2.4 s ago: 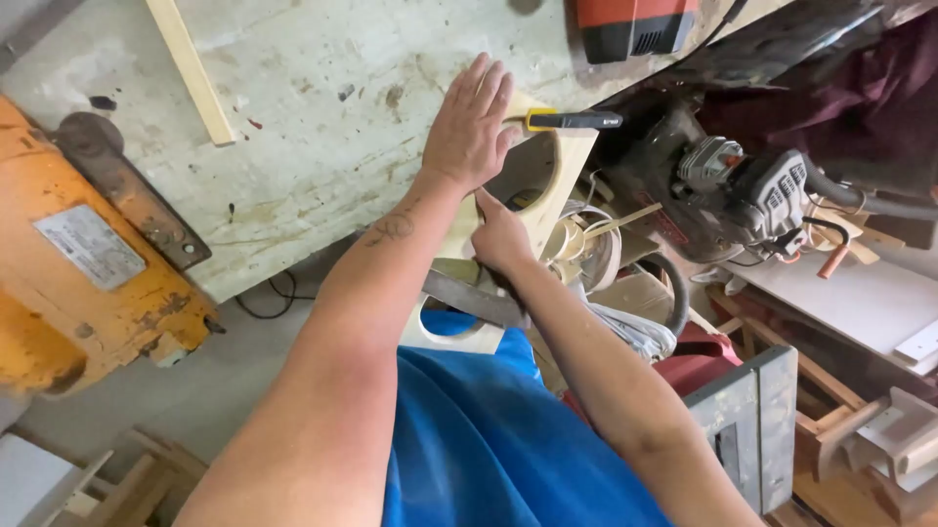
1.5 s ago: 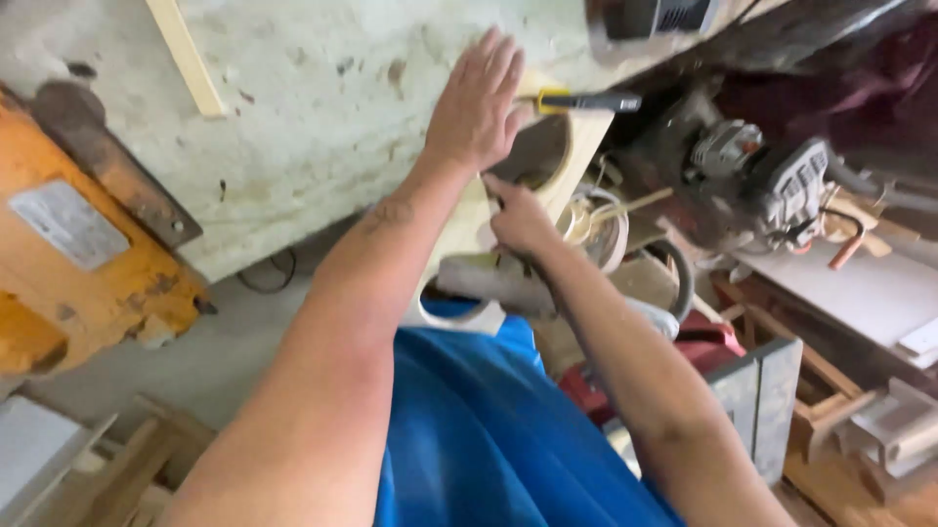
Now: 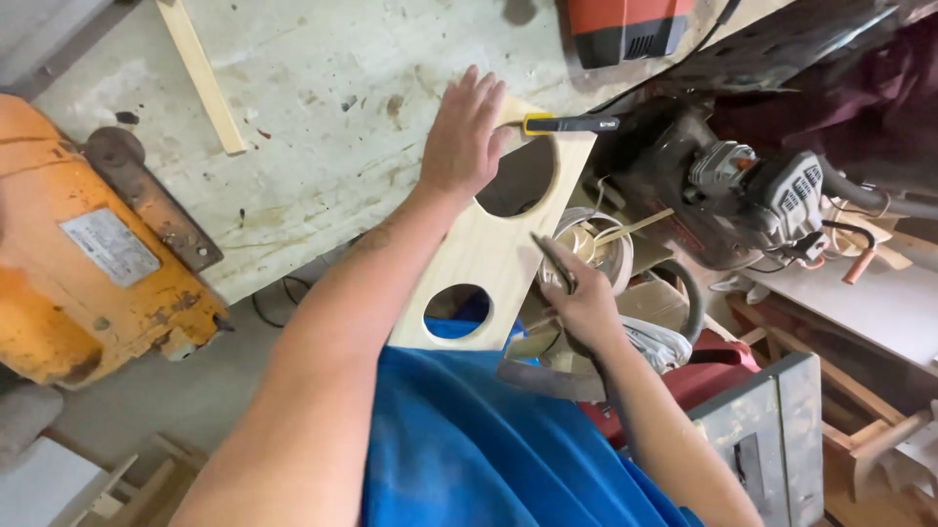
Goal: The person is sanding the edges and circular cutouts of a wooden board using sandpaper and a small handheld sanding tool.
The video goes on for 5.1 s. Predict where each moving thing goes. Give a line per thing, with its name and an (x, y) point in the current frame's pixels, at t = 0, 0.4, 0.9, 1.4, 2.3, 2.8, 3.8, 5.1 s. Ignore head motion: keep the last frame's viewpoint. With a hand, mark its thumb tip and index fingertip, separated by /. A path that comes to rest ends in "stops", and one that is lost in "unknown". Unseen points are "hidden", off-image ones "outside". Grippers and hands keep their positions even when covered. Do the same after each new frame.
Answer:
long gray-brown sandpaper strip: (564, 351) (477, 284) (448, 336) (404, 261) (462, 284) (386, 245) (453, 285) (463, 297)
left hand: (511, 127)/(503, 85) (514, 242)/(507, 247) (486, 251)/(471, 214) (465, 229)/(465, 197) (480, 225)/(481, 206) (436, 237)/(449, 201) (468, 222)/(462, 219) (468, 239)/(471, 210)
right hand: (549, 287)/(544, 236) (477, 343)/(482, 256) (469, 128)/(468, 62) (448, 110)/(448, 48) (448, 106)/(451, 40) (446, 110)/(448, 47) (449, 110)/(453, 43) (452, 115)/(453, 49)

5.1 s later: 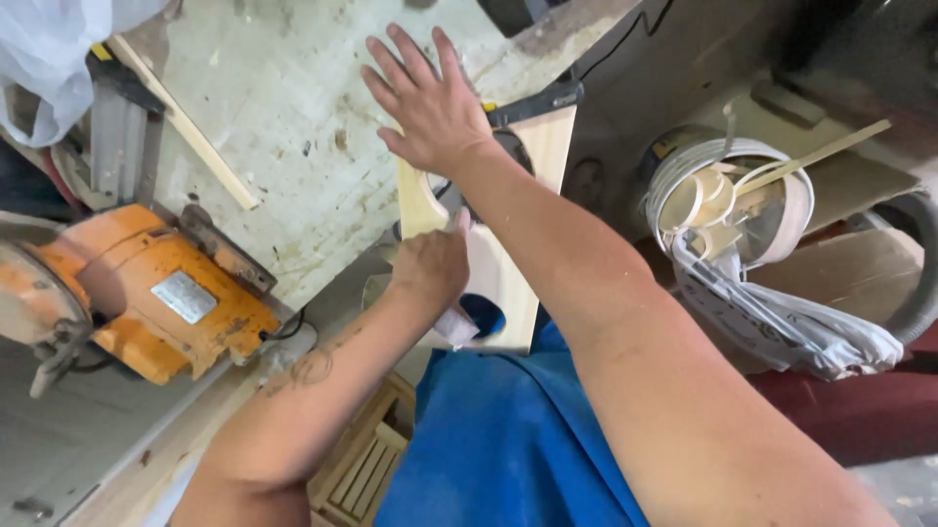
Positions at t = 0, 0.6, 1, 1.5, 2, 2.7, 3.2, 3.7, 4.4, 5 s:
long gray-brown sandpaper strip: (448, 307) (375, 270) (426, 277) (451, 304) (391, 259) (372, 269) (416, 300) (423, 300) (498, 317) (471, 307)
left hand: (446, 248)/(462, 209) (425, 224)/(444, 195) (451, 245)/(467, 205) (454, 234)/(465, 213) (434, 221)/(446, 185) (431, 240)/(454, 201) (441, 264)/(463, 210) (418, 296)/(398, 249) (413, 141)/(371, 82) (419, 137)/(378, 77)
right hand: (377, 135)/(359, 63) (375, 135)/(360, 65) (375, 133)/(356, 62) (373, 134)/(358, 63) (372, 130)/(353, 59) (373, 135)/(356, 65) (372, 131)/(358, 61) (405, 306)/(396, 267) (463, 254)/(463, 197) (446, 246)/(430, 214)

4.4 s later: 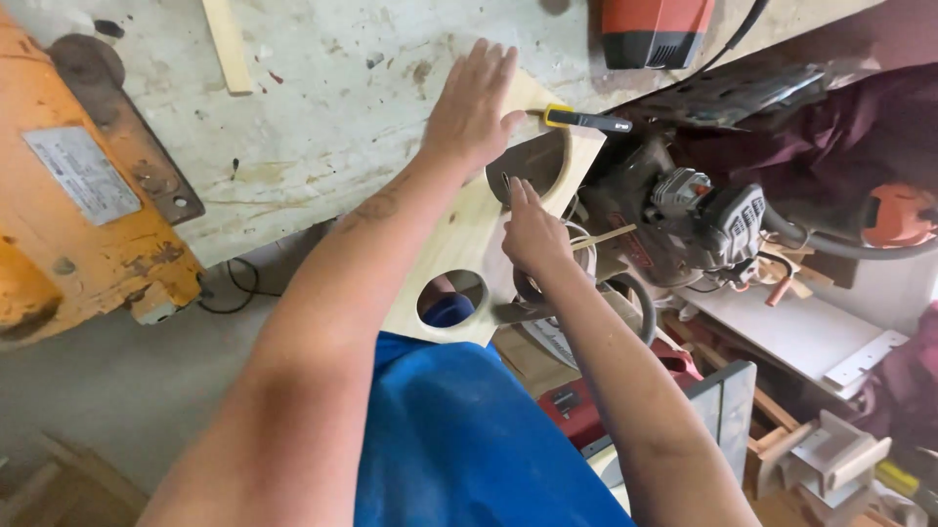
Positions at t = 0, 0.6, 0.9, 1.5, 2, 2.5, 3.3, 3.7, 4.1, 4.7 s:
long gray-brown sandpaper strip: (531, 290) (521, 274) (523, 269) (527, 283) (508, 265) (510, 272) (517, 272) (519, 280) (519, 262) (524, 276)
right hand: (511, 228)/(516, 180) (504, 216)/(475, 186) (484, 218)/(485, 171) (520, 221)/(525, 192) (480, 205)/(474, 195) (498, 217)/(476, 173) (505, 220)/(495, 173) (507, 228)/(492, 178) (503, 210)/(475, 174) (511, 221)/(495, 172)

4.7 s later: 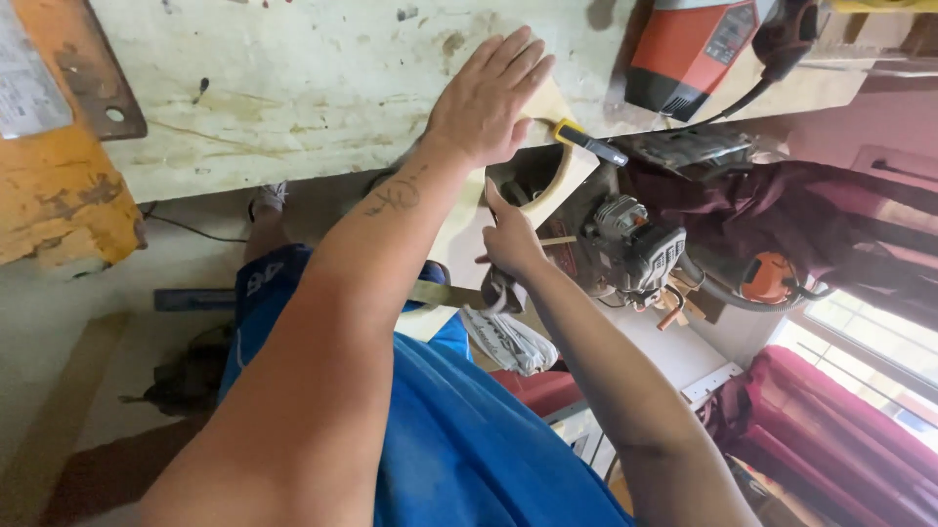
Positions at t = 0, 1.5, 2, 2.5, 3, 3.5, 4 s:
right hand: (497, 233)/(489, 176) (497, 222)/(466, 177) (499, 237)/(481, 180) (503, 226)/(471, 177) (503, 226)/(471, 179) (499, 235)/(478, 181) (509, 237)/(471, 186)

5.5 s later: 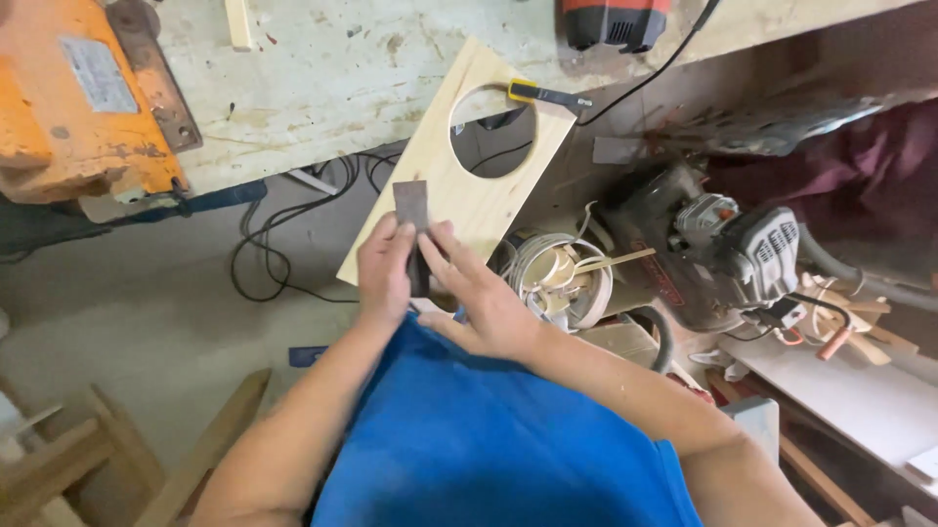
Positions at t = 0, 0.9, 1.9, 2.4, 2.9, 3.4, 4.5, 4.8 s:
long gray-brown sandpaper strip: (415, 242) (380, 371) (481, 313) (586, 205) (587, 176) (580, 184) (577, 178) (583, 173)
left hand: (406, 226)/(413, 240) (369, 332)/(361, 300) (482, 248)/(475, 213) (548, 161)/(515, 141) (547, 147)/(526, 127) (546, 160)/(542, 169) (548, 150)/(527, 144) (552, 140)/(531, 134)
right hand: (416, 319)/(417, 240) (432, 305)/(434, 305) (514, 57)/(501, 40) (465, 95)/(417, 71) (460, 100)/(414, 69) stops

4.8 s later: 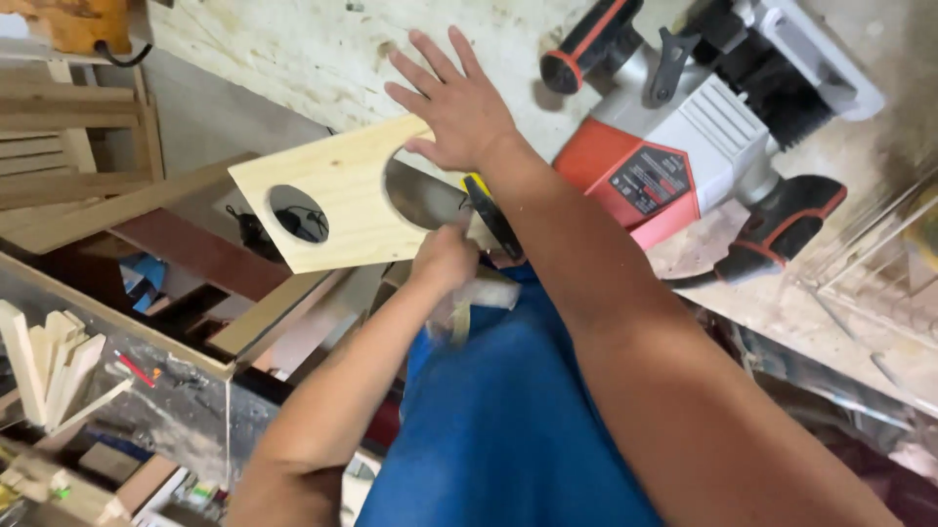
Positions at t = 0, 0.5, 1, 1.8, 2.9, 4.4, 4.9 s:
long gray-brown sandpaper strip: (469, 293) (476, 283) (466, 303) (465, 312) (465, 308) (474, 302) (401, 346)
left hand: (462, 248)/(475, 217) (470, 236)/(478, 230) (451, 254)/(462, 239) (448, 261)/(465, 216) (451, 256)/(465, 217) (489, 251)/(474, 217) (392, 248)/(410, 239)

